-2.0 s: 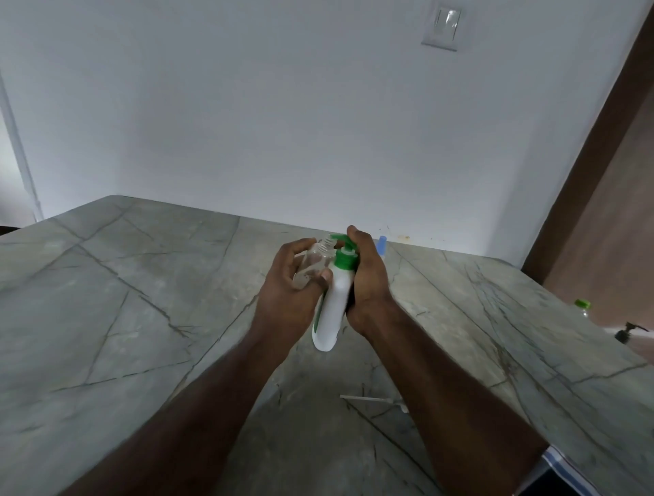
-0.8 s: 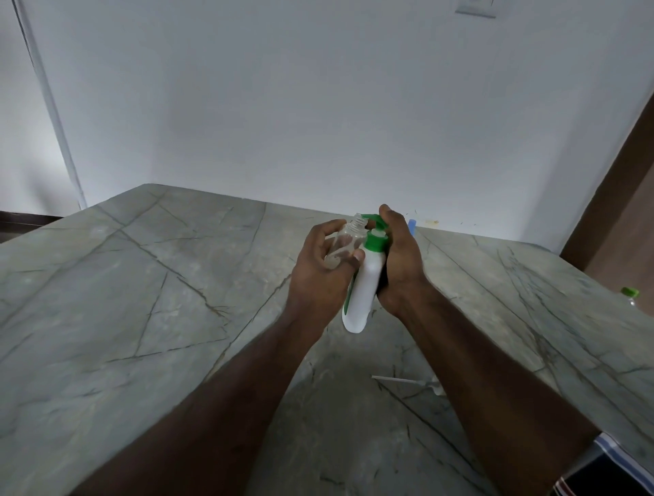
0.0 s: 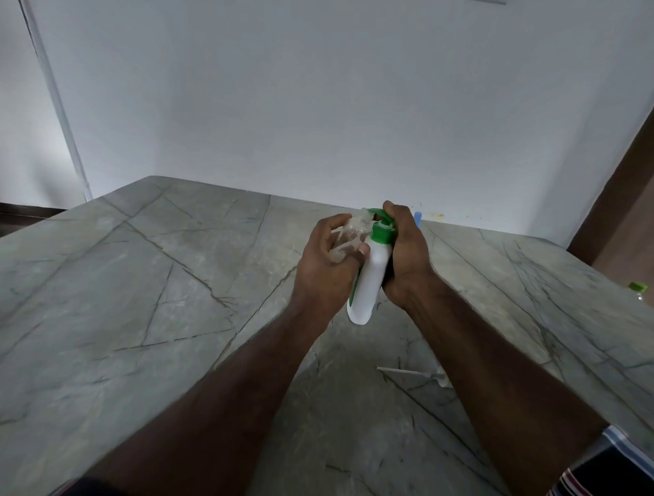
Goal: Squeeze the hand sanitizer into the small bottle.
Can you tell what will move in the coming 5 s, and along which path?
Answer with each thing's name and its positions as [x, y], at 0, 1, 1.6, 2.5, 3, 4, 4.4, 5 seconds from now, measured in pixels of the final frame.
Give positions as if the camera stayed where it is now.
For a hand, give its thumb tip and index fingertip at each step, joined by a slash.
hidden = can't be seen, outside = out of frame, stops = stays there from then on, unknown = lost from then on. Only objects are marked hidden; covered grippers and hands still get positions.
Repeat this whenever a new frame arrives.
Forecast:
right hand: [383, 206]/[366, 220] [385, 201]/[360, 215] [377, 205]/[360, 217] [378, 202]/[356, 216] stops

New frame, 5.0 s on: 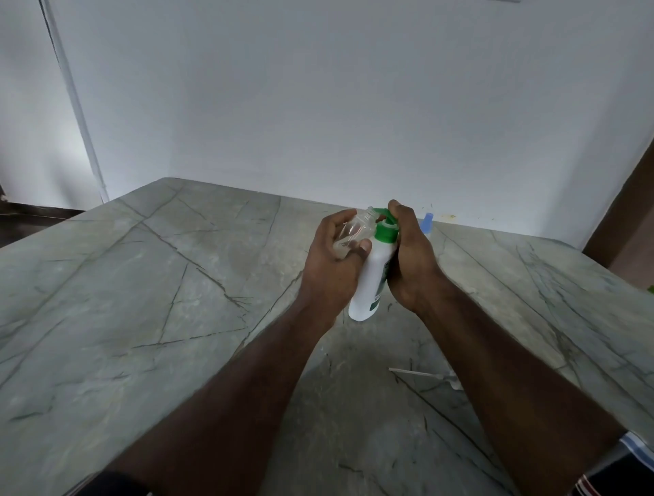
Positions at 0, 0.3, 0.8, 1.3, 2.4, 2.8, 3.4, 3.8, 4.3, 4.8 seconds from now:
white sanitizer bottle with green pump: [373, 269] [374, 268] [373, 267] [374, 267] [387, 275] [388, 274] [389, 274] [390, 274] [390, 273] [397, 273]
right hand: [388, 205]/[366, 218] [390, 202]/[365, 217] [394, 198]/[364, 216] [352, 264]/[383, 202] [359, 274]/[384, 200] [360, 272]/[386, 199] [361, 270]/[385, 203] [361, 269]/[385, 205] [360, 269]/[385, 197] [366, 269]/[383, 197]

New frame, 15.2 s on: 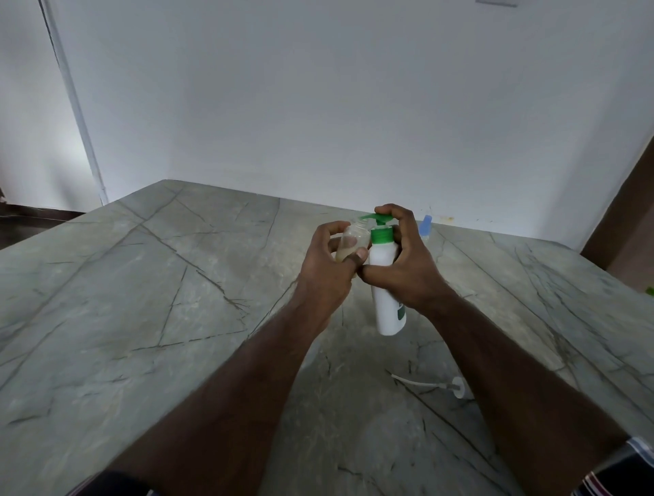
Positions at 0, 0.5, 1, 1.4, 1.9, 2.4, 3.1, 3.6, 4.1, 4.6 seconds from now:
right hand: [357, 272]/[375, 210] [358, 271]/[377, 212] [358, 273]/[376, 207] [358, 275]/[377, 204] [360, 273]/[375, 211] [357, 274]/[373, 210] [359, 272]/[374, 213] [357, 272]/[373, 212] [356, 267]/[383, 199] [398, 197]/[387, 202]

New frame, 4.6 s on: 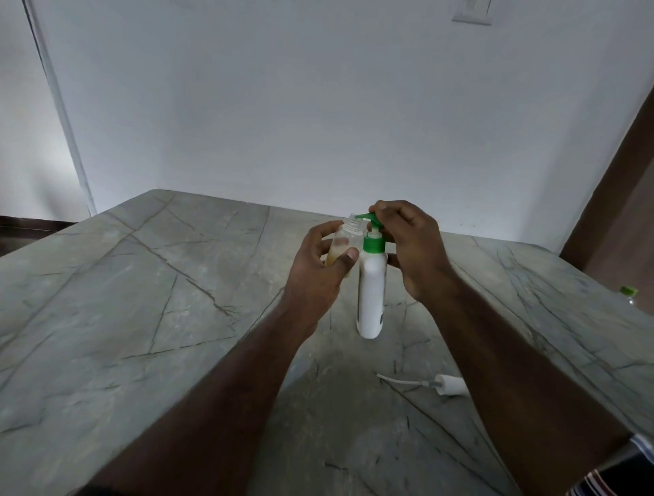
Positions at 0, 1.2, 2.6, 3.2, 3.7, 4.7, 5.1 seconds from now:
small clear plastic bottle: [345, 243] [347, 250] [353, 255] [352, 252] stops
left hand: [352, 246]/[337, 222] [355, 253]/[341, 227] [362, 257]/[350, 231] stops
right hand: [380, 206]/[369, 210] [377, 219]/[375, 219] [382, 224]/[380, 222] [382, 223]/[382, 224] [384, 224]/[386, 223] [382, 226]/[381, 224] [380, 224]/[380, 223]

